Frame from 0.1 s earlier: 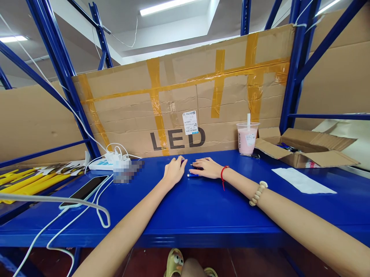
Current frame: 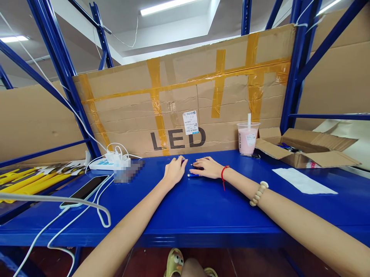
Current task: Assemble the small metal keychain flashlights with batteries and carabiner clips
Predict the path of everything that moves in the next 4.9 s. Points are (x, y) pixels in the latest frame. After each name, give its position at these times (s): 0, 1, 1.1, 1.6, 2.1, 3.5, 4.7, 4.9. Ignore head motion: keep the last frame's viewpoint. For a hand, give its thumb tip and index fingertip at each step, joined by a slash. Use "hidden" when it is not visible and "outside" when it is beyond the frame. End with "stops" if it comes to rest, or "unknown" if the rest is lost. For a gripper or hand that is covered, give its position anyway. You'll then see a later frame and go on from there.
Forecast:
right hand: (190, 171)/(192, 170) (193, 166)/(190, 165) (194, 166)/(191, 165) (191, 167)/(200, 173) (191, 167)/(198, 172) (198, 167)/(201, 167) (193, 156)/(193, 158) (189, 160)/(189, 161)

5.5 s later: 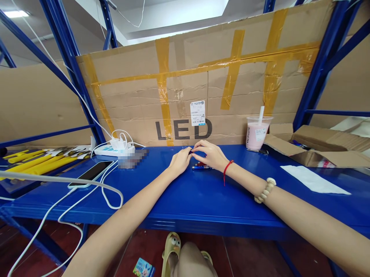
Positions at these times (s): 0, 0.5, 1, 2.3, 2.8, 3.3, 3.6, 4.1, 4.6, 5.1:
right hand: (193, 153)/(192, 153) (193, 158)/(194, 156) (191, 161)/(191, 160) (193, 159)/(195, 162) (195, 157)/(196, 161) (195, 157)/(198, 163) (197, 156)/(200, 163) stops

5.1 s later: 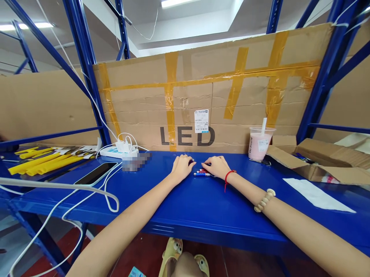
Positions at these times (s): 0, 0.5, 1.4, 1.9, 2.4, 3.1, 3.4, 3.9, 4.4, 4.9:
left hand: (195, 161)/(193, 163) (192, 159)/(190, 162) (189, 155)/(187, 161) (190, 156)/(187, 161) (191, 156)/(188, 161) (194, 160)/(195, 161) (193, 161)/(194, 161) (197, 159)/(193, 161) stops
right hand: (201, 163)/(204, 170) (193, 168)/(194, 173) (187, 177)/(186, 177) (187, 177)/(189, 178) (187, 177)/(188, 177) (196, 158)/(193, 159) (195, 159)/(194, 159) (204, 150)/(202, 152) (213, 160)/(211, 159) (214, 158)/(212, 158)

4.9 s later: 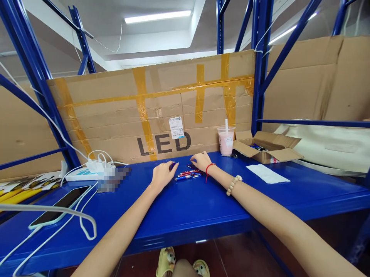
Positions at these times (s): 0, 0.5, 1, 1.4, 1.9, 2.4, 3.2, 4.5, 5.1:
small blue metal keychain flashlight: (172, 165) (170, 165) (171, 166) (172, 166) (173, 166) (173, 167) (175, 166) (179, 169) (179, 169)
left hand: (177, 163)/(172, 170) (175, 164)/(171, 169) (176, 164)/(172, 169) (176, 165)/(172, 169) (177, 164)/(174, 168) (177, 165)/(174, 169) (178, 166)/(176, 166) (181, 170)/(181, 172) (181, 170)/(182, 170)
right hand: (192, 161)/(190, 162) (192, 162)/(192, 163) (192, 164)/(190, 164) (191, 164)/(190, 165) (192, 164)/(191, 164) (193, 163)/(193, 164) (175, 161)/(175, 162) (180, 168)/(183, 168) (180, 169)/(183, 169)

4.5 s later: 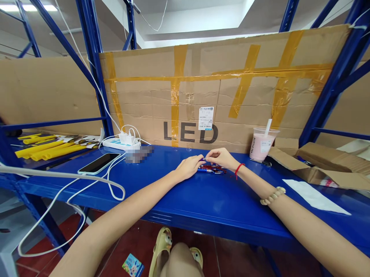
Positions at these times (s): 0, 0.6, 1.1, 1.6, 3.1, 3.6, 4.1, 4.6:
left hand: (205, 161)/(203, 163) (204, 161)/(204, 161) (204, 160)/(204, 161) (206, 160)/(204, 161) (206, 160)/(208, 159) (206, 160)/(206, 161) (201, 158)/(203, 156) (201, 154)/(203, 154)

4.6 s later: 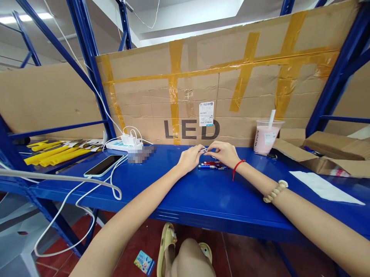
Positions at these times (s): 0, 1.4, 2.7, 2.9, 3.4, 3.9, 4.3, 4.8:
left hand: (203, 151)/(205, 151) (204, 156)/(204, 156) stops

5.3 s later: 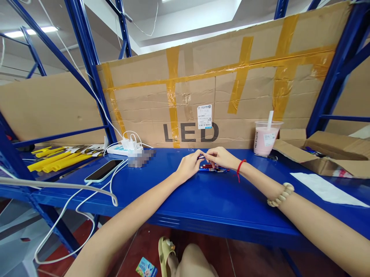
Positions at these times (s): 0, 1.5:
right hand: (201, 155)/(209, 163) (212, 158)/(216, 163)

